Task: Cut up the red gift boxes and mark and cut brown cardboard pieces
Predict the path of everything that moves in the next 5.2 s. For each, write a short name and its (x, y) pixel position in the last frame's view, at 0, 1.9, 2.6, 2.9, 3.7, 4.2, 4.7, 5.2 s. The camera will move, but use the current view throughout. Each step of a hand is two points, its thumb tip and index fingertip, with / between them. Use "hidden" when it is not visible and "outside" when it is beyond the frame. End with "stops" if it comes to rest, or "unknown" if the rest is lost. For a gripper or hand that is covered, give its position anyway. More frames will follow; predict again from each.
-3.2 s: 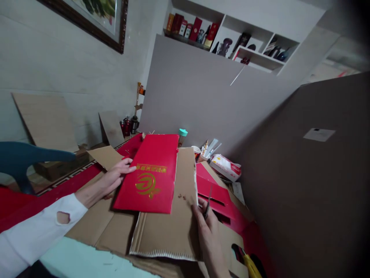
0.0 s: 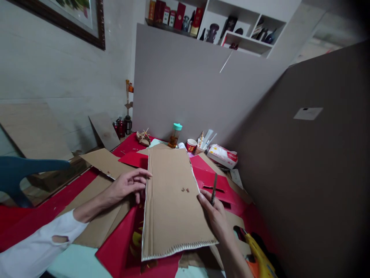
cardboard sheet, plain red on one side and brown on the other: (172, 202) (162, 236) (178, 206) (161, 217) outside outside outside (146, 273)
metal utility knife: hidden hidden (249, 260) (234, 241) outside outside outside outside
left hand: (147, 185)/(151, 179) (125, 270)/(157, 251) (142, 197)/(146, 182) (130, 210)/(136, 195) unknown

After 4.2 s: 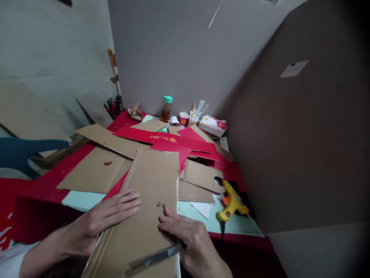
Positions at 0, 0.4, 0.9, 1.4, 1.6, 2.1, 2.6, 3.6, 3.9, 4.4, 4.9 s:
cardboard sheet, plain red on one side and brown on the other: (145, 212) (142, 212) (142, 203) (150, 182) stops
metal utility knife: (156, 257) (151, 252) (166, 233) (176, 182) (179, 183) (178, 179) (185, 191) (187, 201) (183, 203) (173, 210) (173, 213)
left hand: (117, 235)/(138, 210) (109, 218)/(132, 210) (110, 221)/(129, 209) (132, 193)/(129, 198) (134, 188)/(131, 197) (147, 185)/(166, 179) (159, 176)/(159, 173) (149, 167)/(149, 168) (151, 168)/(150, 169) (158, 175)/(160, 170) (159, 187)/(174, 178)
right hand: (170, 242)/(155, 228) (173, 241)/(149, 224) (168, 244)/(153, 218) (164, 193)/(171, 205) (166, 190)/(171, 198) (164, 187)/(171, 197) (191, 197)/(189, 209) (199, 215)/(192, 212) (196, 214)/(192, 229) (177, 210)/(177, 219) (177, 213)/(179, 226)

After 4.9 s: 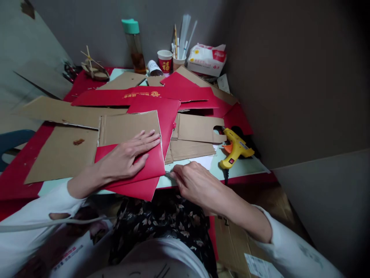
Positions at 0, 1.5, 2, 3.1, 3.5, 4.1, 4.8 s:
cardboard sheet, plain red on one side and brown on the other: (131, 151) (147, 156) (148, 157) (148, 157) (147, 156) (146, 158) (145, 158)
metal utility knife: (170, 175) (189, 186) (187, 188) (178, 200) (178, 199) (174, 197) (171, 202)
left hand: (148, 154)/(163, 139) (173, 160)/(179, 148) stops
right hand: (175, 174)/(179, 185) (192, 189)/(191, 198) (190, 190)/(186, 200) (182, 203)/(180, 218) (182, 205)/(181, 222) (177, 201)/(174, 217) (177, 210)/(172, 226)

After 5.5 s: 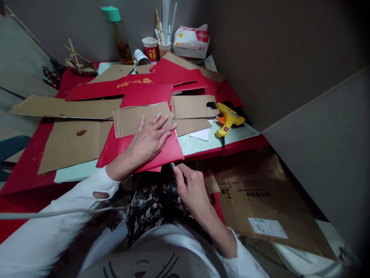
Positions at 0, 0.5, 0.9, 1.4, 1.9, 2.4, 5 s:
metal utility knife: (173, 166) (171, 168) (167, 169) (166, 173) (165, 172) (163, 174) (198, 138)
left hand: (170, 134)/(176, 126) (169, 134)/(176, 127) (169, 134)/(175, 127) (168, 134)/(175, 127) (166, 132)/(173, 124) (166, 133)/(173, 126) (137, 134)/(132, 135)
right hand: (177, 168)/(174, 182) (172, 170)/(172, 184) (170, 169)/(169, 183) (170, 176)/(170, 190) (168, 175)/(169, 190) (167, 179)/(169, 194) (209, 148)/(204, 151)

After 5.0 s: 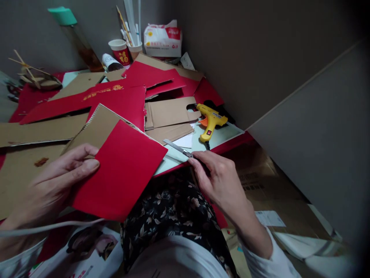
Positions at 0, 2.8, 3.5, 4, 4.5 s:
cardboard sheet, plain red on one side and brown on the other: (116, 164) (115, 171) (121, 173) stops
metal utility knife: (179, 149) (178, 157) (178, 167) (179, 165) (182, 168)
left hand: (104, 158)/(99, 159) (104, 162)/(100, 150) (110, 162)/(108, 158) (113, 161)/(108, 154) (114, 161)/(109, 149)
right hand: (191, 160)/(188, 163) (187, 164)/(190, 174) (186, 172)/(186, 179) (194, 178)/(193, 182) (194, 173)/(200, 185)

